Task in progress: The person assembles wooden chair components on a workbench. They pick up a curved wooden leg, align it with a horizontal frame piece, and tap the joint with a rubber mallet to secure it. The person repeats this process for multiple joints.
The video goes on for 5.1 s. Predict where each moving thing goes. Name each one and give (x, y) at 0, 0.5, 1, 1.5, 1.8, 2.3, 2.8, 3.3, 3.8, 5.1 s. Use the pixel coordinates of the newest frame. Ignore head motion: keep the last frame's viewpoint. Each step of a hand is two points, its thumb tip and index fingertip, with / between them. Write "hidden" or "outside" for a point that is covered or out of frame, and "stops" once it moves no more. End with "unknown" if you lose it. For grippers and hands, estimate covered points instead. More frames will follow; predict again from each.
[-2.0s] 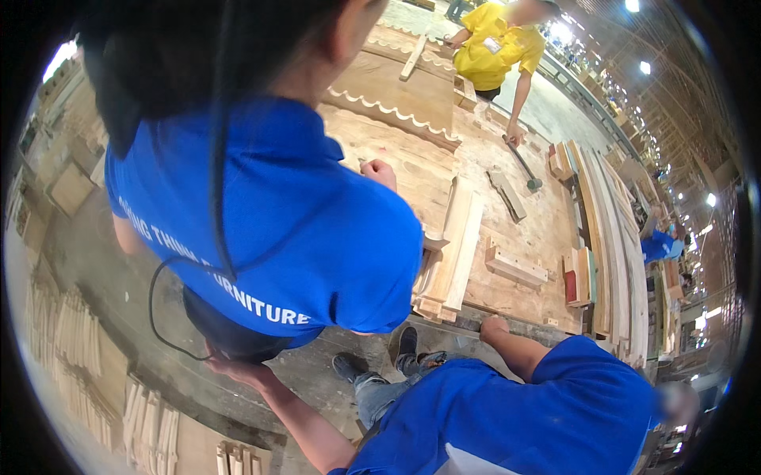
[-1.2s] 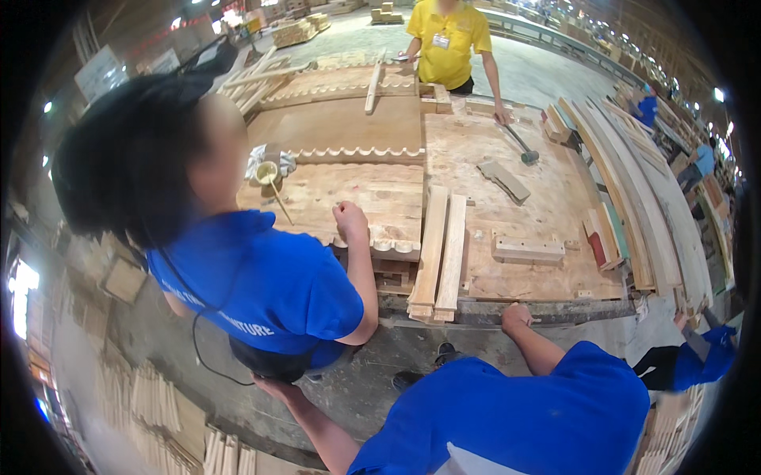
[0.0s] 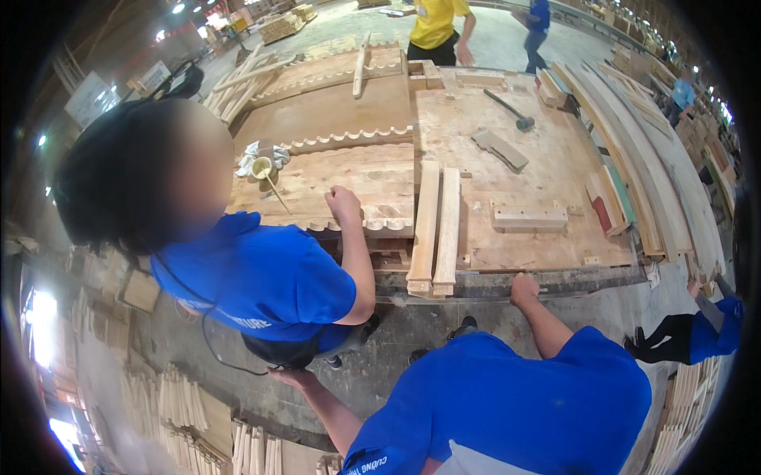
left hand: (267, 367)/(267, 360) (346, 355)/(353, 355) (403, 293)/(398, 303) (416, 288)/(416, 297) (420, 286)/(421, 296) (415, 286)/(411, 295) (416, 286)/(414, 294) (418, 283)/(415, 291) (420, 288)/(411, 297) (415, 289)/(409, 296)
right hand: (517, 292)/(520, 284) (580, 310)/(574, 319) (614, 284)/(607, 297) (614, 285)/(601, 296) (615, 286)/(605, 297) (616, 280)/(606, 294) (614, 284)/(606, 299) (615, 288)/(606, 299) (616, 284)/(606, 294) (616, 282)/(607, 299)

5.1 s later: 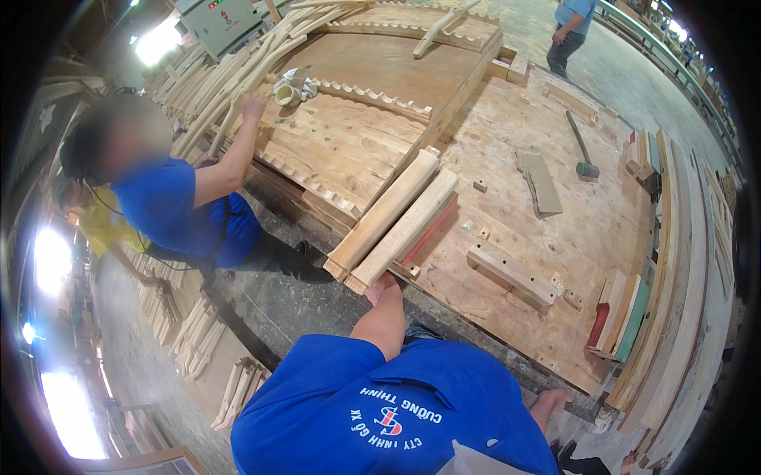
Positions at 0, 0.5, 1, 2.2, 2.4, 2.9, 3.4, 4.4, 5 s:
long curved wooden chair leg: (244, 89) (244, 89) (244, 89) (244, 89) (244, 89) (244, 89) (381, 132) (485, 229) (460, 234)
left hand: (373, 266)/(368, 268) (375, 266)/(372, 270) (377, 264)/(372, 267) (373, 265)/(369, 268) (374, 264)/(371, 268) (388, 314)/(384, 327) (356, 170)/(336, 155) (440, 271)/(444, 233) (434, 266)/(435, 244)

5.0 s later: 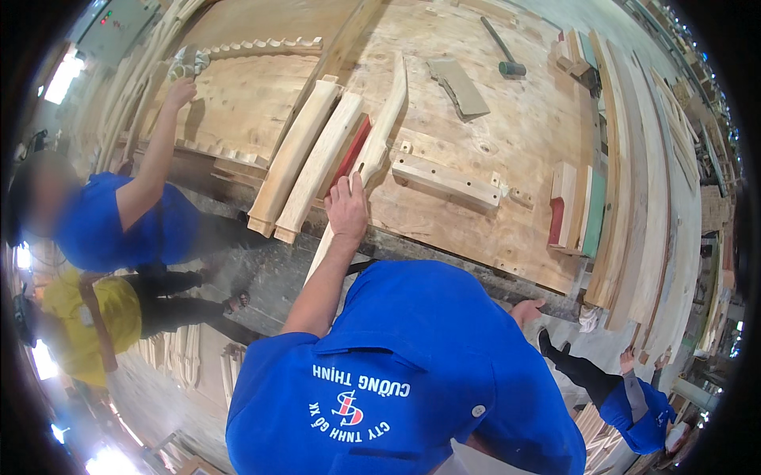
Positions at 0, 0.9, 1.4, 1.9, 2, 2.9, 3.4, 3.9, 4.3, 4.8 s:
long curved wooden chair leg: (372, 154) (365, 150) (365, 150) (365, 150) (365, 150) (370, 145) (372, 142) stops
wooden rail with tenons: (320, 164) (323, 152) (373, 114) (445, 180) (454, 153) (450, 158) (445, 154) (450, 160) (452, 159) (458, 163)
left hand: (361, 195)/(355, 172) (322, 180)/(309, 169) (384, 126)/(390, 117) (429, 188)/(435, 172) (382, 199)/(382, 176) (337, 235)/(317, 234) (338, 232)/(319, 231) (337, 238)/(318, 234) (319, 209)/(310, 198) (297, 127)/(282, 114)
right hand: (545, 298)/(534, 308) (492, 295)/(493, 305) (458, 208)/(461, 199) (459, 189)/(452, 163) (465, 174)/(468, 144) (454, 163)/(459, 160) (441, 160)/(445, 153) (440, 160)/(445, 152) (443, 187)/(450, 161) (446, 222)/(454, 197)

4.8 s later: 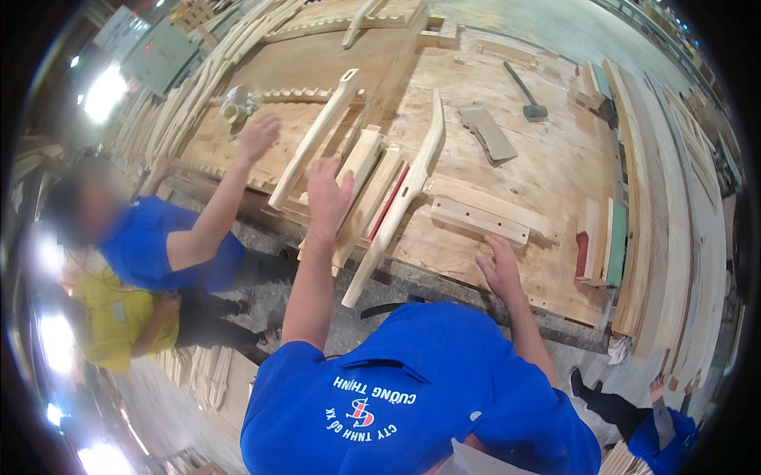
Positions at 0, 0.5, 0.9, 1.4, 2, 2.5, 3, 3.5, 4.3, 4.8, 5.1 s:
short wooden chair leg: (314, 138) (365, 100) (569, 255) (548, 297) (546, 297) (546, 299) (550, 291) (551, 292) (547, 290) (542, 286) (539, 285)
left hand: (346, 171)/(333, 158) (384, 121)/(376, 120) (541, 272)/(543, 225) (489, 238)/(498, 197) (495, 239)/(504, 200) (495, 239)/(502, 201) (496, 239)/(502, 202) (498, 241)/(503, 200) (496, 239)/(500, 200) stops
right hand: (479, 260)/(487, 237) (497, 276)/(515, 253) (531, 316)/(551, 307) (526, 341)/(541, 333) (520, 343)/(533, 335) (523, 342)/(535, 335) (523, 346)/(536, 337) (523, 347)/(535, 339) (520, 346)/(533, 338) (514, 343)/(527, 335) (511, 343)/(526, 334)

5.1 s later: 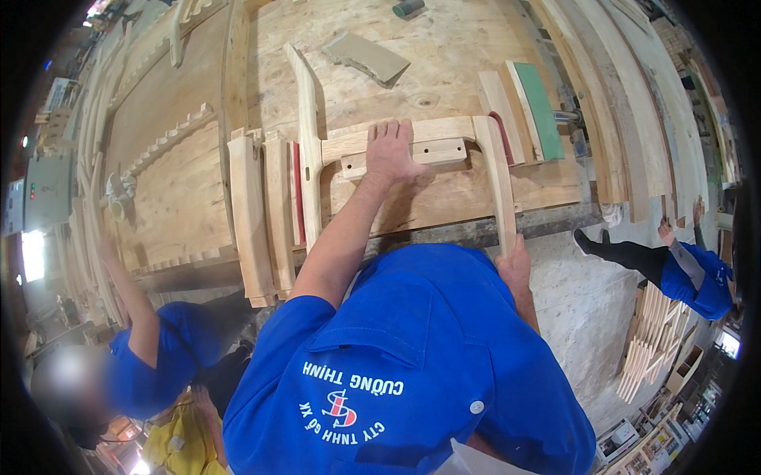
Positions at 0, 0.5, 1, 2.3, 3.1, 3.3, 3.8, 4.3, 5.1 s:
long curved wooden chair leg: (312, 158) (312, 158) (312, 158) (312, 158) (312, 158) (311, 160) (331, 134) (633, 92) (634, 85)
wooden rail with tenons: (398, 133) (396, 132) (397, 130) (393, 135) (393, 136) (391, 136) (449, 105) (669, 162) (670, 155)
short wooden chair leg: (501, 186) (497, 186) (502, 190) (496, 191) (487, 192) (485, 193) (569, 193) (713, 287) (666, 247)
left hand: (424, 166)/(407, 122) (422, 167)/(405, 122) (423, 167)/(404, 121) (426, 168)/(405, 122) (392, 187)/(375, 157) (342, 261)/(326, 241) (342, 277)/(324, 259) (524, 116)/(527, 95) (342, 179)/(331, 165)
right hand: (501, 256)/(512, 240) (498, 256)/(509, 240) (497, 256)/(508, 240) (498, 252)/(509, 239) (495, 253)/(506, 236) (499, 252)/(509, 237) (535, 266)/(551, 249) (602, 280)/(607, 280) (647, 235)/(652, 247)

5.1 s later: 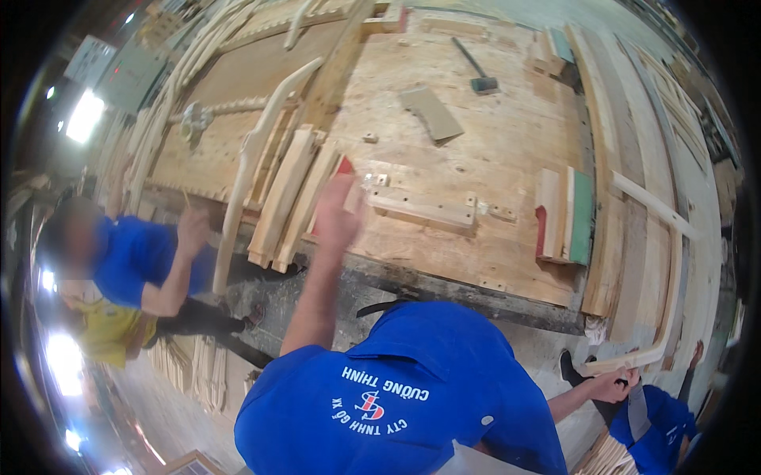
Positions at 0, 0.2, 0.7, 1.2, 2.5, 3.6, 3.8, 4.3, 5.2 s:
long curved wooden chair leg: (658, 207) (658, 210) (679, 257) hidden hidden hidden hidden hidden hidden
wooden rail with tenons: (674, 285) (681, 289) (690, 326) hidden hidden hidden hidden hidden hidden
short wooden chair leg: (625, 361) (634, 382) (617, 445) (617, 445) hidden hidden hidden hidden hidden
long curved wooden chair leg: (252, 148) (249, 154) (250, 149) (365, 191) (348, 184) (348, 184) (352, 185) (357, 182) (358, 176)
wooden rail with tenons: (281, 196) (281, 196) (281, 196) (281, 196) (290, 187) (449, 188) (439, 190) (430, 185) (429, 186)
left hand: (362, 194)/(359, 179) (251, 206)/(233, 198) (245, 249)/(241, 249) (336, 280)/(320, 274) (296, 192)/(283, 182) (370, 233)/(366, 214) (329, 268)/(317, 250) (328, 267)/(313, 275) (330, 262)/(315, 269)
right hand: (625, 362)/(626, 376) (634, 344)/(643, 359) (586, 315)/(599, 317) (554, 272)/(566, 265) (515, 283)/(520, 277) (472, 207)/(462, 180) (455, 202)/(451, 178) (442, 191)/(443, 183) (426, 186)/(428, 181)

